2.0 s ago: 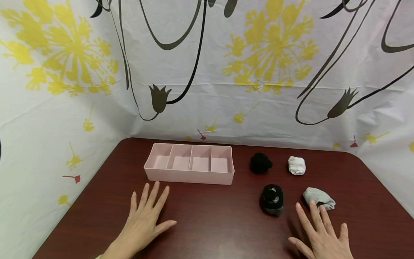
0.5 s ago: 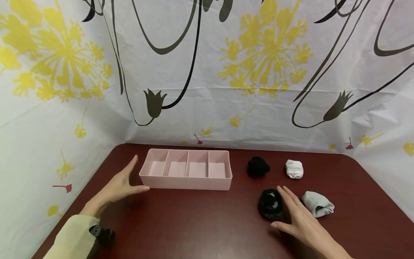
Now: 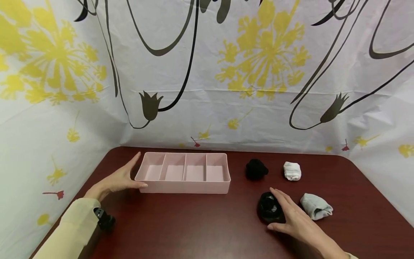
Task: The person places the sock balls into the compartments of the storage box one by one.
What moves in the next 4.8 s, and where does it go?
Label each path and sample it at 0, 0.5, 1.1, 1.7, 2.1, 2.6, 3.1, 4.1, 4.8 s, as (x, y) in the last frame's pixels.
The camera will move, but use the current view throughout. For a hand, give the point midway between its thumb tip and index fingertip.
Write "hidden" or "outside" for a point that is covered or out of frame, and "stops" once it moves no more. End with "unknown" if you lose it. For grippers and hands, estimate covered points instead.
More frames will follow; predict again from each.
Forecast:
black and dark gray sock ball: (269, 207) (269, 207) (266, 202) (232, 164) (220, 164) (215, 169) (214, 173) (217, 172) (217, 172)
right hand: (272, 206) (272, 205) (268, 200) (235, 164) (222, 163) (218, 169) (219, 174) (250, 174) (314, 195)

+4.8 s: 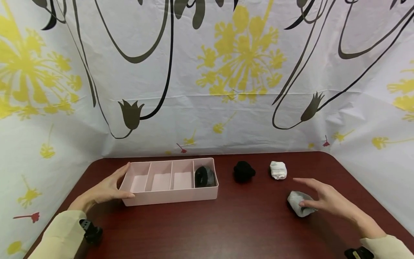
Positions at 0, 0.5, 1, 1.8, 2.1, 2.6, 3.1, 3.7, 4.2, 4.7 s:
light gray sock ball: (301, 203) (301, 203) (301, 204) (291, 199) (270, 189) (218, 174) (191, 169) (179, 175) (178, 178) (178, 181)
right hand: (299, 193) (303, 200) (301, 202) (291, 198) (271, 189) (221, 174) (193, 169) (184, 174) (185, 175) (185, 178)

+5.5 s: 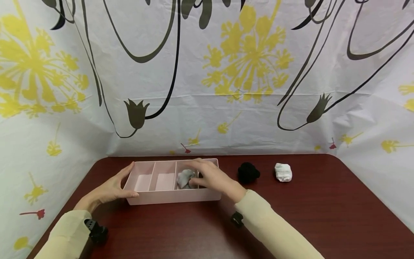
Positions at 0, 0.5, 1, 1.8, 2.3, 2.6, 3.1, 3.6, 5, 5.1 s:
black sock ball: (248, 173) (248, 173) (248, 173) (248, 173) (247, 172) (247, 172) (247, 173) (243, 168) (182, 168) (178, 168)
right hand: (190, 174) (224, 173) (254, 169) (251, 170) (250, 171) (249, 172) (249, 172) (244, 167) (184, 168) (180, 169)

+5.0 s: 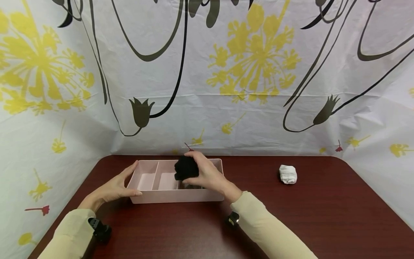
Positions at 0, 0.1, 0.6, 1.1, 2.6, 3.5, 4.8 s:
black sock ball: (186, 168) (183, 168) (173, 171) (168, 174) (165, 181) stops
right hand: (188, 168) (184, 169) (174, 171) (169, 173) (169, 183) (179, 184) (265, 176)

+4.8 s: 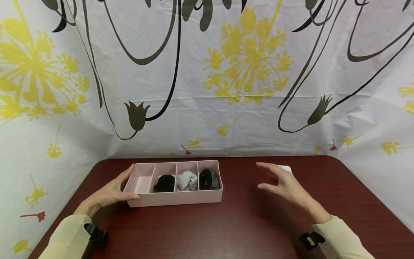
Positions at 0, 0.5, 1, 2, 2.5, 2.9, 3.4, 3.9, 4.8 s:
white sock ball: (285, 169) (285, 169) (285, 169) (283, 173) (282, 173) (278, 169) (251, 160) (214, 157) (161, 165)
right hand: (261, 176) (283, 171) (288, 171) (288, 173) (286, 172) (281, 169) (256, 160) (219, 157) (165, 165)

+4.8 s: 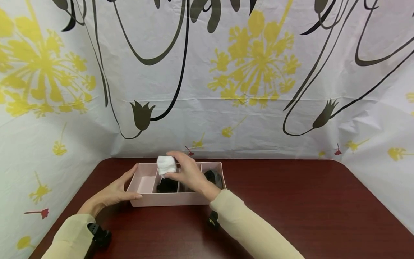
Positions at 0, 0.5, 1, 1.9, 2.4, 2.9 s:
white sock ball: (166, 165) (149, 172) (142, 179) (141, 182) (140, 185) (140, 186)
right hand: (169, 165) (152, 171) (144, 178) (145, 183) (145, 185) (147, 187)

